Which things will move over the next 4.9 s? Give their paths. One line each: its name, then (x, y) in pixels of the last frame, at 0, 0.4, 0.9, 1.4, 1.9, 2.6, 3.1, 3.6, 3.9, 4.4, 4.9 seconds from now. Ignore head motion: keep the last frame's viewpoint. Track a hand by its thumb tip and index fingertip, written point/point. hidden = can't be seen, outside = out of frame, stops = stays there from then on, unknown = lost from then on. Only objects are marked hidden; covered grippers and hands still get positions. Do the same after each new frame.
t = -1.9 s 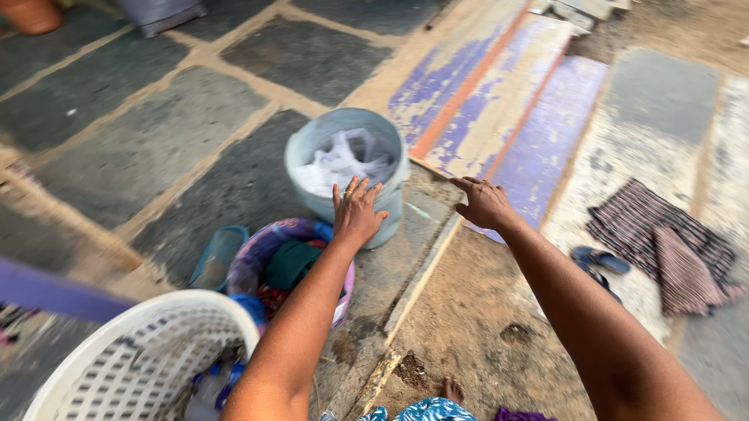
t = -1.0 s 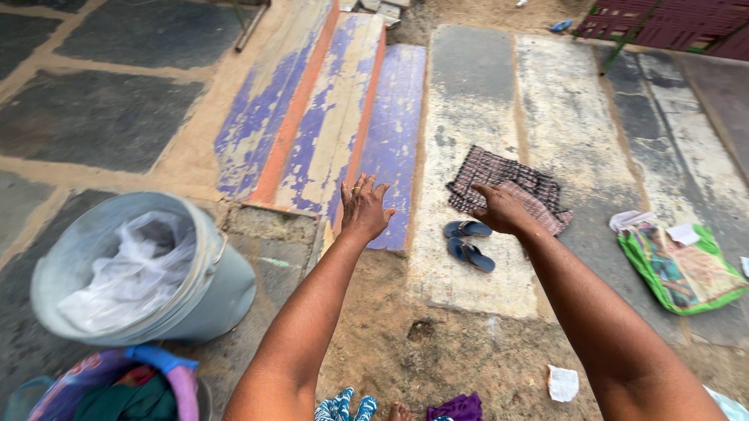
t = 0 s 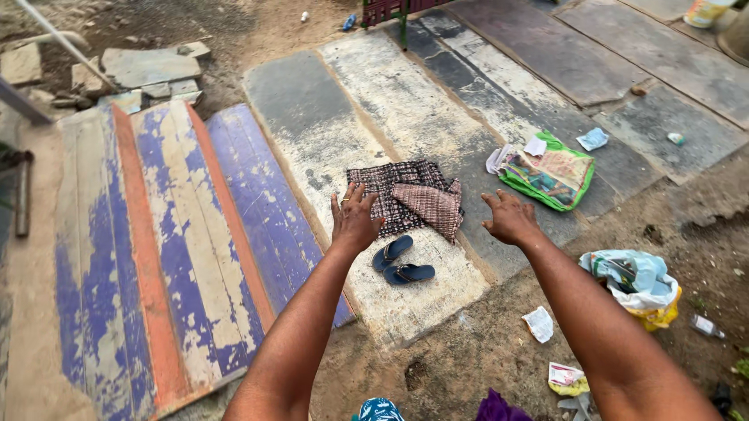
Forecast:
left hand: (382, 222)/(376, 194) (385, 188)/(380, 163) (405, 155)/(402, 132) (473, 86)/(470, 69) (540, 59)/(540, 45) (603, 32)/(608, 22) (638, 28)/(643, 21) (637, 46)/(639, 41) (618, 57)/(622, 53) (568, 89)/(573, 84) (539, 117)/(545, 112)
right hand: (483, 225)/(485, 195) (517, 213)/(520, 183) (540, 193)/(549, 165) (587, 150)/(599, 127) (641, 149)/(658, 132) (669, 126)/(687, 115) (687, 111)/(704, 102) (665, 119)/(678, 114) (640, 119)/(652, 116) (560, 141)/(568, 138) (530, 167)/(526, 170)

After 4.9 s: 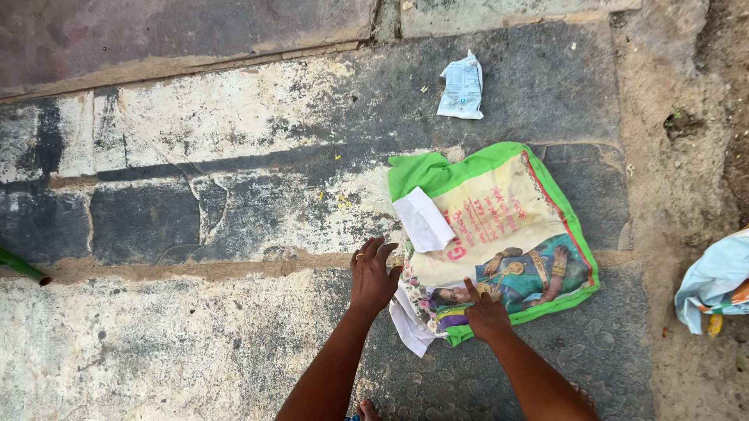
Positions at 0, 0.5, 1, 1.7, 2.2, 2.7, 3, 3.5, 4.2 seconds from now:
green-edged printed shopping bag: (494, 243) (498, 236) (484, 199) outside hidden outside hidden hidden hidden
left hand: (398, 269)/(393, 244) (416, 298)/(402, 250) (545, 335)/(496, 185) outside unknown
right hand: (479, 320)/(475, 319) (482, 290)/(480, 272) (594, 267)/(587, 255) unknown

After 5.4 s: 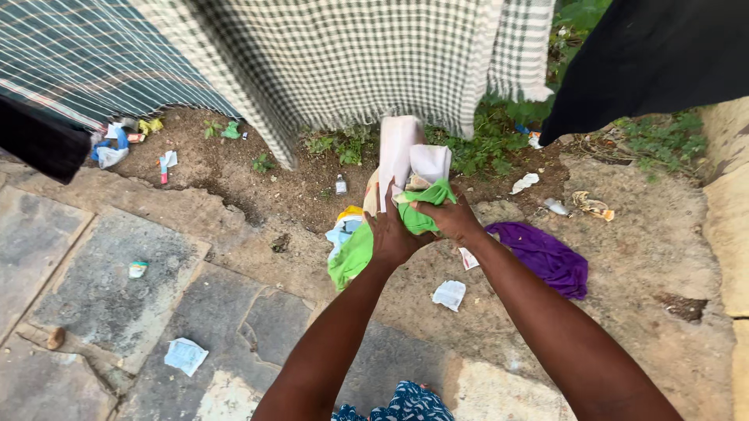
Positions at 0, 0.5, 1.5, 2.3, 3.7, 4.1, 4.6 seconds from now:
green-edged printed shopping bag: (400, 201) (372, 225) (265, 298) (290, 308) (298, 308) (312, 308) (323, 299)
light blue plastic bag: (342, 235) (342, 235) (342, 235) (342, 235) (310, 249) (325, 267) (318, 271)
left hand: (437, 239)/(389, 182) (381, 240)/(353, 208) (277, 308)/(252, 297) (297, 317)/(280, 308) (303, 320)/(303, 298) (316, 309)/(323, 299) (324, 301)/(324, 291)
right hand: (415, 206)/(416, 191) (398, 222)/(397, 200) (358, 274)/(355, 261) (356, 264)/(357, 263) (321, 281)/(314, 276) (323, 289)/(322, 290) (363, 258)/(362, 249)

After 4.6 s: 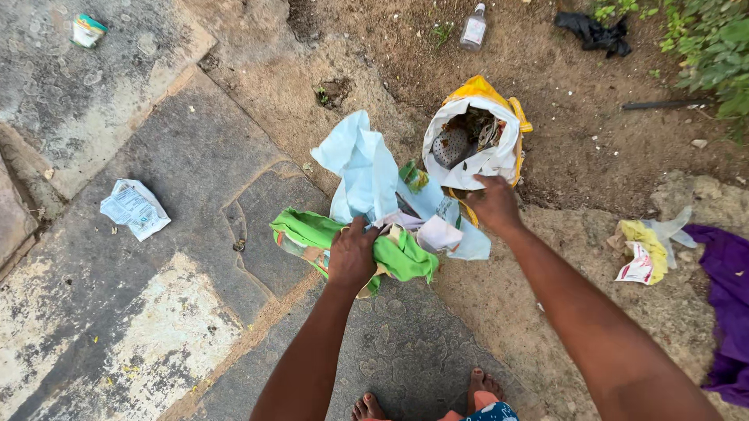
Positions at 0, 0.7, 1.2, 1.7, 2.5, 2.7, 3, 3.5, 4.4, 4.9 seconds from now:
green-edged printed shopping bag: (369, 248) (366, 239) (337, 245) (337, 243) (212, 318) (81, 398) hidden hidden hidden hidden
light blue plastic bag: (380, 187) (373, 177) (355, 184) (353, 179) (186, 161) outside hidden hidden hidden hidden
yellow and white sack: (474, 140) (477, 136) (468, 154) (476, 161) (509, 210) (540, 212) outside outside hidden hidden
left hand: (368, 252)/(377, 234) (383, 243)/(380, 212) (347, 248)/(343, 220) (345, 243)/(345, 219) (220, 321)/(202, 286) (86, 398)/(39, 344) unknown
right hand: (470, 195)/(475, 176) (490, 175)/(502, 147) (495, 208)/(490, 185) (499, 203)/(505, 201) (563, 258)/(570, 251) (633, 256)/(637, 238) outside unknown

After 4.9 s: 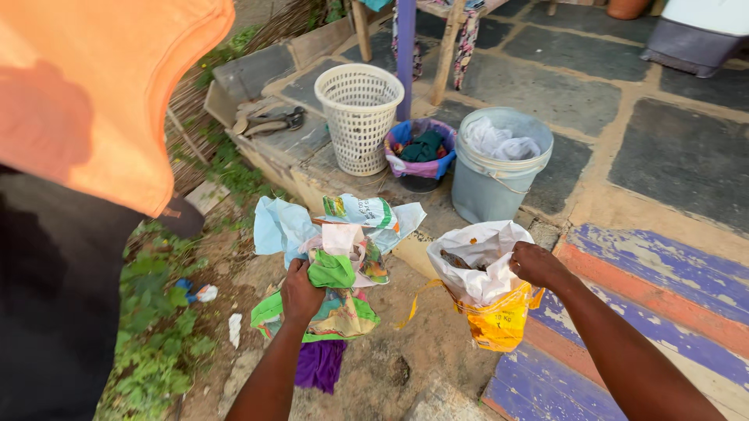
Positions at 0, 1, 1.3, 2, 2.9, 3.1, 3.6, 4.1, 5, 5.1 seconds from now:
green-edged printed shopping bag: (328, 287) (379, 140) (407, 99) (448, 44) (469, 31) (473, 34) (478, 40) outside (512, 121) (510, 125)
light blue plastic bag: (328, 222) (380, 108) (395, 71) (433, 21) (475, 19) (477, 26) (479, 35) outside (498, 96) (498, 98)
yellow and white sack: (485, 283) (477, 101) (504, 44) (520, 48) (506, 103) (506, 114) (505, 128) (512, 92) stops
left hand: (326, 278)/(316, 266) (373, 149)/(365, 138) (397, 112)/(386, 103) (435, 60)/(426, 49) (461, 53)/(459, 42) (462, 59)/(460, 50) (465, 66)/(464, 56) (494, 15)/(492, 3) (491, 146)/(480, 143) (488, 149)/(475, 144)
right hand: (513, 266)/(515, 265) (509, 139)/(511, 137) (528, 89)/(529, 86) (535, 108)/(533, 107) (507, 173)/(511, 158) (503, 179)/(506, 165) (503, 188)/(503, 178) (533, 127)/(530, 132) (500, 124)/(493, 101) (498, 135)/(491, 109)

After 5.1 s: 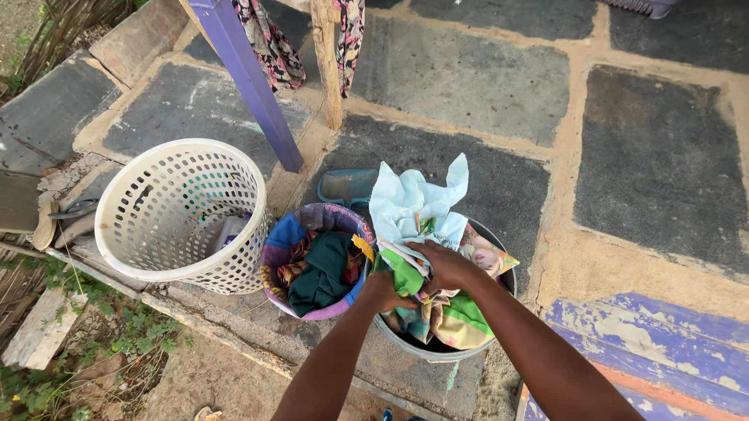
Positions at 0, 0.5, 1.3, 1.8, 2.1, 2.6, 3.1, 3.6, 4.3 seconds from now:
green-edged printed shopping bag: (445, 298) (444, 288) (448, 274) (446, 293) stops
light blue plastic bag: (415, 207) (421, 200) (417, 208) (413, 214) (409, 217) (407, 234) (398, 231) (402, 234) (420, 225)
left hand: (415, 310)/(395, 285) (395, 284)/(377, 242) (387, 281)/(390, 241) (388, 280)/(389, 246) (390, 277)/(387, 245) (383, 272)/(389, 261) (376, 269)/(387, 255) (379, 272)/(387, 263) (368, 316)/(373, 299)
right hand: (427, 299)/(407, 242) (421, 298)/(403, 247) (413, 275)/(401, 254) (409, 218)/(409, 199) (399, 232)/(399, 199) (416, 282)/(399, 236) (409, 257)/(393, 234) (419, 267)/(400, 235) (440, 272)/(437, 252)

